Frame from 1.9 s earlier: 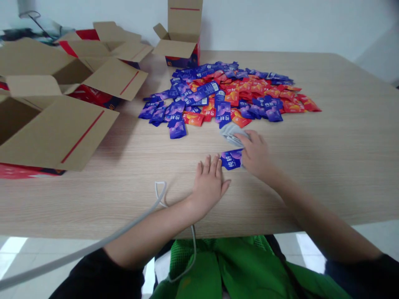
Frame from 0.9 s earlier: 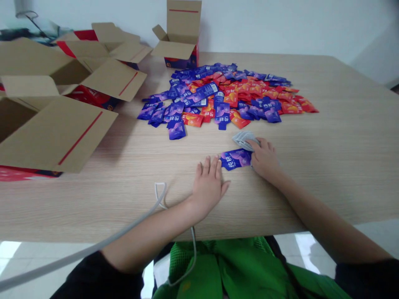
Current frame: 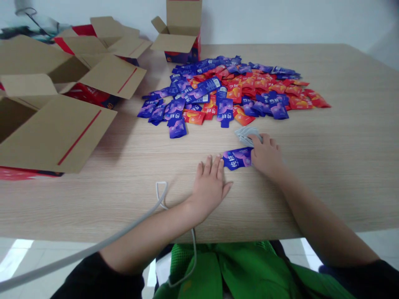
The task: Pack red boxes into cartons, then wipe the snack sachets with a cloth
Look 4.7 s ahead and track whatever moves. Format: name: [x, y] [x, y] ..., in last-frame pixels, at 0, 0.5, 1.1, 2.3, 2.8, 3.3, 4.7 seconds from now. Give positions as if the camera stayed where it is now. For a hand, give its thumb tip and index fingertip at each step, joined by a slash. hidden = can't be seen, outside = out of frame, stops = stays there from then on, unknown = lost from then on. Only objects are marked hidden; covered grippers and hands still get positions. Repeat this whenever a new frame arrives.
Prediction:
light grey cloth: [248, 135] [214, 145] [240, 138] [241, 141] [210, 147] [246, 139] [236, 134]
purple snack sachet: [238, 158] [252, 155] [235, 158] [233, 158] [247, 153] [235, 156] [232, 158]
right hand: [252, 150]/[249, 137] [228, 157]/[219, 145] [245, 152]/[241, 139] [247, 155]/[243, 143] [222, 157]/[214, 145] [248, 153]/[247, 140] [244, 152]/[237, 138]

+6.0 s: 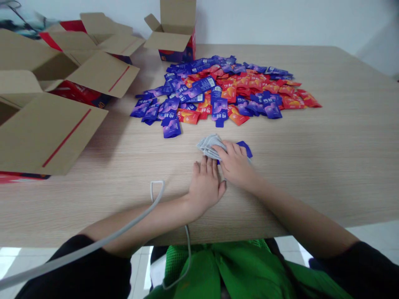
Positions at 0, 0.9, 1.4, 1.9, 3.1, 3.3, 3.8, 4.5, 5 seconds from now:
light grey cloth: [211, 146] [204, 153] [240, 138] [210, 155] [217, 143] [240, 139] [203, 148] [243, 137] [218, 142]
purple snack sachet: [243, 149] [240, 150] [230, 155] [240, 149] [221, 159] [230, 155] [241, 151] [232, 154] [221, 159]
right hand: [220, 160]/[212, 148] [218, 164]/[208, 154] [245, 152]/[241, 140] [229, 165]/[215, 156] [222, 158]/[217, 145] [247, 153]/[241, 140] [214, 157]/[204, 147] [253, 145]/[243, 134] [227, 155]/[219, 144]

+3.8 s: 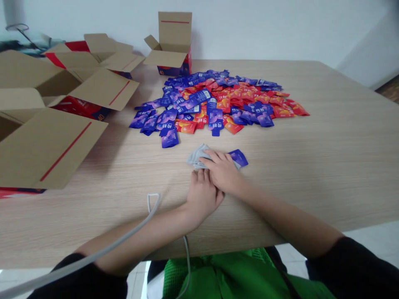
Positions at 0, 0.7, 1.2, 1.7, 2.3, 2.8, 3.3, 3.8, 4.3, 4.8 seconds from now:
light grey cloth: [201, 157] [240, 145] [215, 151] [241, 143] [236, 149] [208, 144] [238, 144] [202, 150] [232, 142] [212, 139]
purple snack sachet: [238, 159] [229, 162] [219, 167] [230, 161] [228, 163] [218, 164] [228, 162] [239, 158] [227, 163] [221, 163]
right hand: [212, 166]/[202, 156] [249, 153]/[239, 142] [225, 163]/[216, 153] [249, 152]/[239, 142] [243, 162]/[237, 149] [219, 158]/[211, 146] [244, 159]/[240, 145] [211, 160]/[204, 149] [238, 156]/[233, 142] [226, 154]/[215, 139]

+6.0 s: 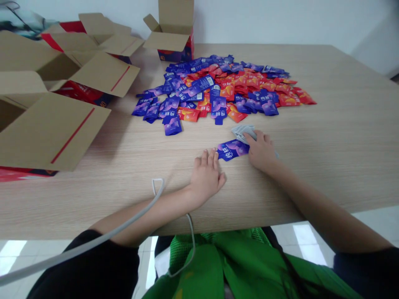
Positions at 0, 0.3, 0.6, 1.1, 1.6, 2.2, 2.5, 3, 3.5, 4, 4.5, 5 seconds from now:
light grey cloth: [244, 133] [231, 123] [216, 135] [247, 132] [214, 137] [245, 130] [215, 126] [223, 135] [235, 130] [228, 137] [242, 130] [219, 140]
purple snack sachet: [233, 149] [229, 150] [220, 152] [233, 148] [220, 153] [234, 148] [222, 152] [224, 152] [232, 151] [226, 153] [232, 150] [224, 156]
right hand: [251, 146]/[245, 134] [239, 140]/[230, 124] [221, 150]/[217, 138] [255, 143]/[246, 132] [222, 151]/[217, 140] [255, 141]/[243, 131] [229, 145]/[217, 132] [232, 149]/[227, 138] [245, 141]/[233, 130] [236, 151]/[230, 139] [249, 140]/[240, 130] [229, 154]/[224, 142]

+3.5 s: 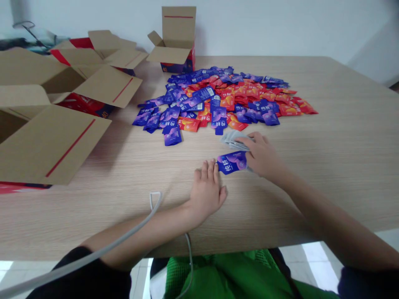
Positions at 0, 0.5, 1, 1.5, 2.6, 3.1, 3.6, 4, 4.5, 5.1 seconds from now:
light grey cloth: [236, 140] [229, 148] [243, 141] [220, 151] [225, 149] [231, 136] [234, 145] [239, 136] [241, 145] [207, 149]
purple snack sachet: [233, 162] [227, 165] [234, 162] [225, 168] [227, 166] [231, 162] [230, 163] [233, 161] [233, 162] [244, 158]
right hand: [246, 152]/[234, 140] [237, 162]/[231, 149] [251, 151]/[242, 140] [231, 165]/[225, 152] [237, 164]/[230, 151] [240, 152]/[231, 138] [244, 160]/[238, 147] [247, 152]/[235, 138] [250, 160]/[245, 148] [217, 163]/[211, 152]

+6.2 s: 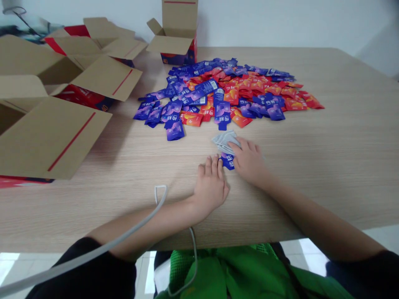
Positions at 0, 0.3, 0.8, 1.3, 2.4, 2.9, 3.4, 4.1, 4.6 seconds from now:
light grey cloth: [225, 141] [250, 139] [218, 143] [252, 138] [253, 142] [252, 149] [256, 148] [238, 136] [226, 140]
purple snack sachet: [229, 161] [238, 156] [225, 160] [239, 155] [241, 157] [233, 155] [235, 157] [230, 157] [224, 156]
left hand: [224, 181]/[220, 160] [224, 182]/[220, 160] [225, 182]/[220, 161] [225, 182]/[220, 160] [229, 173]/[219, 160] [228, 167]/[219, 153] [224, 169]/[225, 167] [218, 175]/[218, 160] [216, 173]/[216, 157]
right hand: [236, 156]/[230, 144] [258, 152]/[253, 141] [226, 157]/[220, 145] [260, 150]/[254, 138] [260, 150]/[251, 137] [257, 154]/[249, 139] [262, 153]/[253, 139] [246, 148]/[235, 134] [236, 155]/[229, 141]

